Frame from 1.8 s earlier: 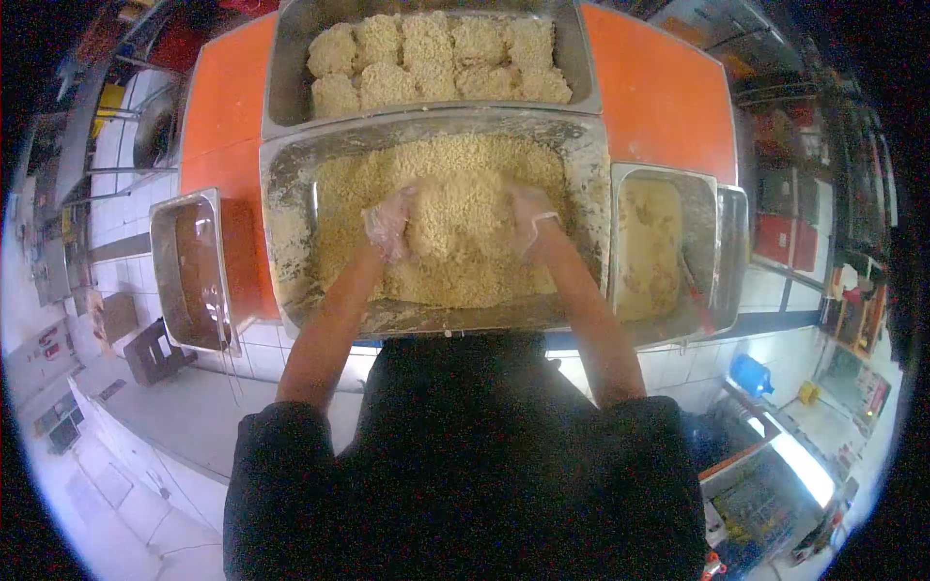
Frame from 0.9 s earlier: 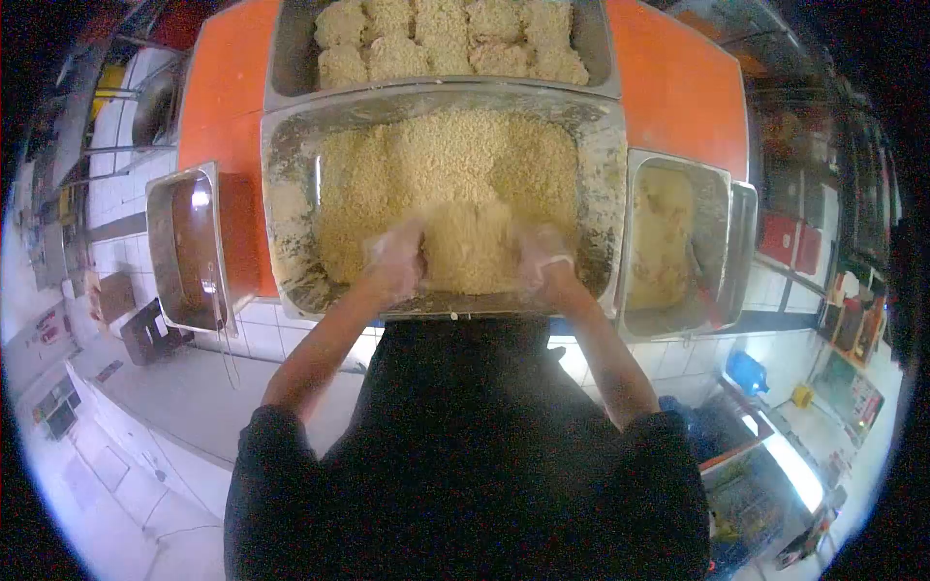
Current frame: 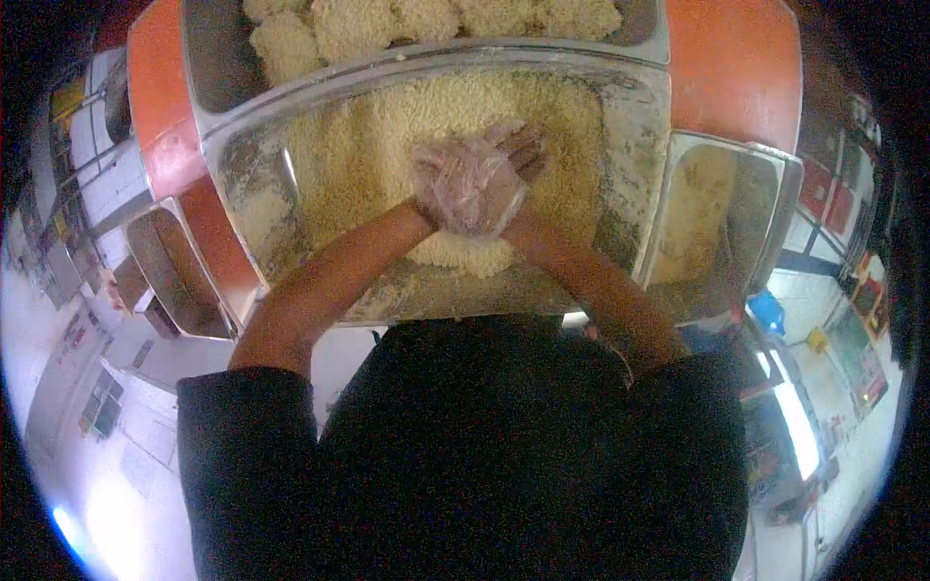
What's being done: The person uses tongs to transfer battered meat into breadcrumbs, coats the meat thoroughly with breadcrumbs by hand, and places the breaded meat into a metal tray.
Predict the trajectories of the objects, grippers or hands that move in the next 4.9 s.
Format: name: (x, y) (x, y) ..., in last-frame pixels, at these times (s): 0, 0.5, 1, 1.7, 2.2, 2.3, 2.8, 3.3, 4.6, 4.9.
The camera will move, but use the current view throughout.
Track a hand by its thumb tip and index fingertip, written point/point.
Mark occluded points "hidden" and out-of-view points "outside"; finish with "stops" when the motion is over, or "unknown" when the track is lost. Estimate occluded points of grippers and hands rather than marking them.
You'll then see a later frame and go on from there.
breaded meat cutlet: hidden hidden hidden hidden hidden hidden (494, 198) (415, 193) (457, 189) (504, 163)
left hand: (509, 194)/(515, 159) (514, 207)/(526, 159) (418, 214)/(397, 174) (514, 197)/(531, 159) (349, 291)/(338, 260) (344, 298)/(330, 274) (331, 303)/(315, 293) (331, 301)/(320, 289) (418, 205)/(408, 174) (378, 196)/(399, 177)
right hand: (462, 188)/(455, 157) (464, 195)/(454, 163) (526, 212)/(523, 191) (452, 201)/(439, 174) (495, 165)/(476, 148) (475, 172)/(466, 163) (498, 208)/(491, 189) (431, 228)/(434, 192) (475, 206)/(483, 168) (552, 204)/(547, 175)

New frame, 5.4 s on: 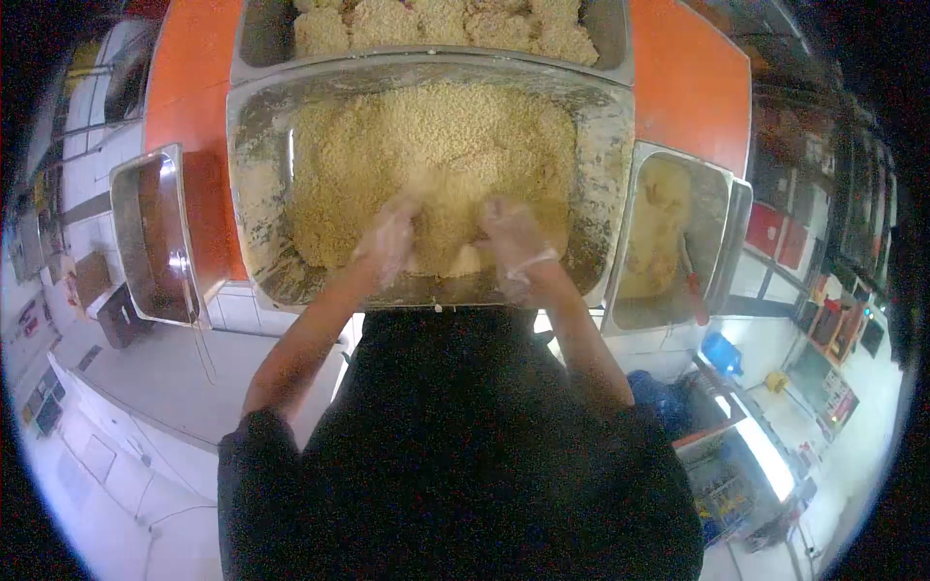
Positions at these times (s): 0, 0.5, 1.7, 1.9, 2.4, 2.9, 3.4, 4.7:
breaded meat cutlet: hidden hidden (473, 186) (471, 188) (525, 193) (483, 4) outside outside
left hand: (408, 234)/(417, 204) (518, 163)/(507, 132) (341, 272)/(336, 253) (339, 272)/(332, 249) (336, 274)/(329, 255) (340, 281)/(330, 265) (344, 287)/(330, 262) (347, 280)/(334, 255)
right hand: (485, 235)/(488, 224) (493, 158)/(488, 129) (487, 186)/(470, 180) (494, 192)/(477, 180) (531, 214)/(527, 192) outside outside (462, 224)/(460, 201)

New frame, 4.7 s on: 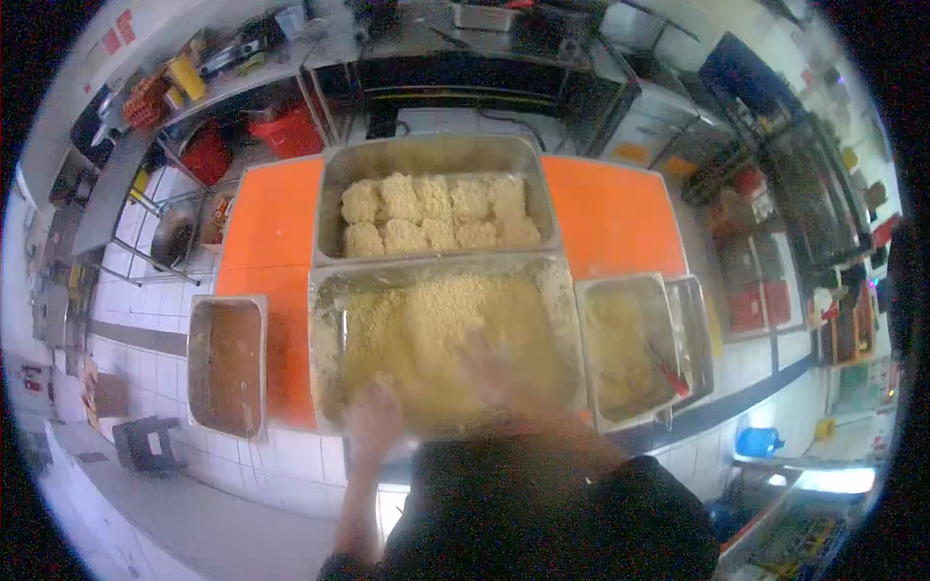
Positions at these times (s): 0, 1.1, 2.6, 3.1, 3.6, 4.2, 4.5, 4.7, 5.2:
red-handled metal tongs: (667, 369) (692, 370) (663, 393) (681, 381) (643, 355) (519, 364) (631, 345) (634, 359) (615, 341)
battered meat piece: hidden hidden (636, 369) (657, 353) (599, 323) (460, 350) stops
left hand: (393, 404)/(383, 389) (434, 394)/(426, 383) (424, 397)/(422, 376) (429, 400)/(424, 382) (437, 398)/(424, 380) (423, 396)/(417, 373) (405, 358)/(408, 335) (407, 349)/(409, 328) (397, 350)/(396, 329)
right hand: (469, 360)/(466, 347) (692, 390)/(700, 391) (680, 411)/(682, 411) (698, 406)/(693, 408) (665, 389)/(662, 373) (557, 398)/(543, 375) (633, 377)/(640, 380) (638, 372)/(651, 382) (616, 368)/(629, 378)

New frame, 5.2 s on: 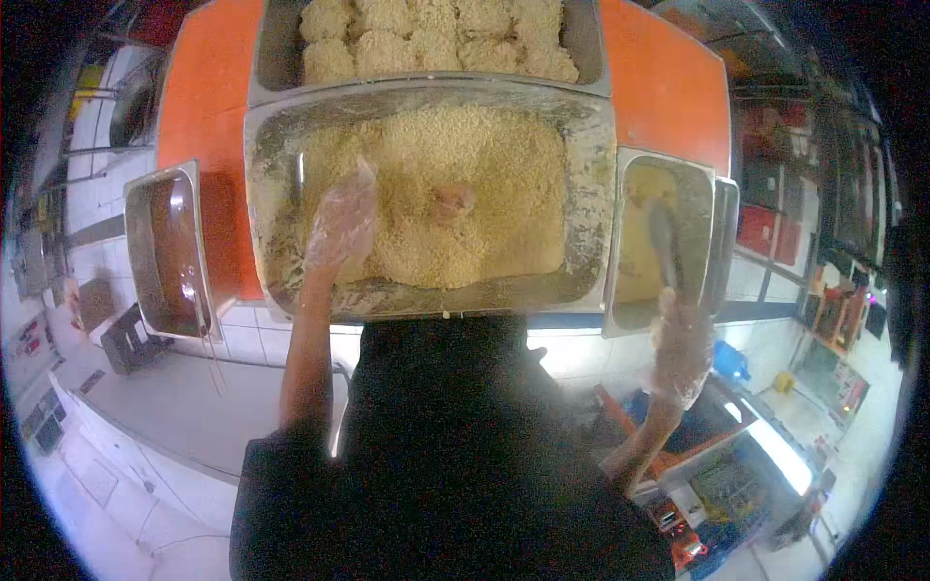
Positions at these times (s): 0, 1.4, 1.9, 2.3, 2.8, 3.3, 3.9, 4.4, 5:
red-handled metal tongs: (668, 259) (572, 256) (661, 271) (661, 288) (699, 308) (710, 307) (688, 283) stops
battered meat piece: (658, 212) (479, 194) (479, 194) (479, 194) (479, 194) (479, 194) (479, 194) hidden hidden
left hand: (366, 207)/(365, 179) (374, 228)/(373, 197) (376, 170)/(376, 139) (376, 171)/(373, 141) (382, 178)/(375, 149) (385, 179)/(375, 150) (395, 142)/(386, 118) (410, 215)/(415, 180) (443, 215)/(460, 178)
right hand: (663, 298)/(669, 310) (594, 300)/(611, 310) (663, 290)/(673, 307) (663, 304)/(678, 315) (700, 334)/(705, 346) (718, 335)/(719, 346) (567, 183)/(577, 148) (533, 235)/(533, 208) (520, 202)/(529, 182)

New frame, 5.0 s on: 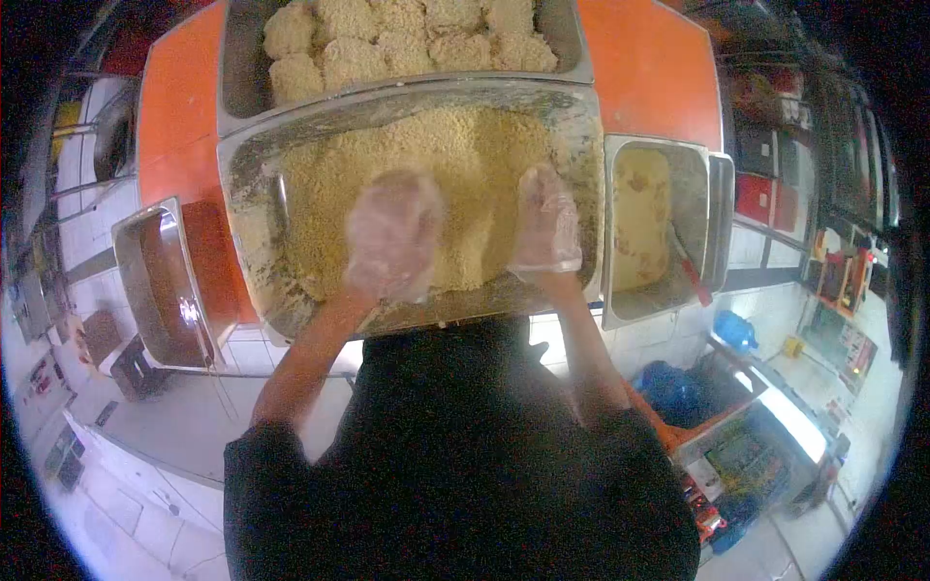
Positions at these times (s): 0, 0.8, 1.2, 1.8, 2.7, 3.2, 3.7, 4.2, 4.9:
left hand: (427, 227)/(440, 187) (488, 196)/(486, 159) (377, 203)/(373, 181) (389, 198)/(383, 160) (437, 214)/(438, 186) (486, 184)/(490, 152) (481, 199)/(480, 158) (395, 196)/(405, 178) (381, 259)/(383, 232)
right hand: (506, 205)/(514, 182) (477, 186)/(483, 158) (513, 203)/(512, 173) (500, 161)/(502, 157) (498, 209)/(516, 185) (466, 214)/(463, 176) (469, 191)/(483, 152) (484, 213)/(492, 181) (524, 264)/(517, 244)

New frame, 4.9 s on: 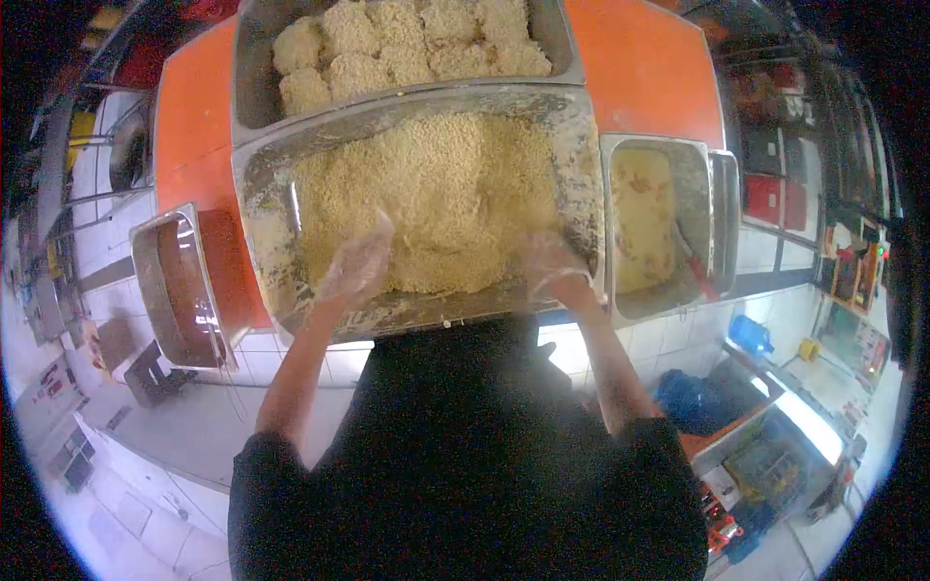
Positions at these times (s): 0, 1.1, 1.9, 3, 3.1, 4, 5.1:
left hand: (387, 260)/(389, 236) (421, 188)/(426, 161) (490, 206)/(496, 182) (428, 229)/(432, 201) (451, 212)/(452, 188) (395, 235)/(389, 195) (388, 269)/(386, 245)
right hand: (527, 264)/(519, 245) (510, 195)/(503, 163) (432, 202)/(423, 173) (538, 211)/(503, 192) (513, 197)/(518, 172) (495, 202)/(494, 172) (507, 248)/(499, 225)

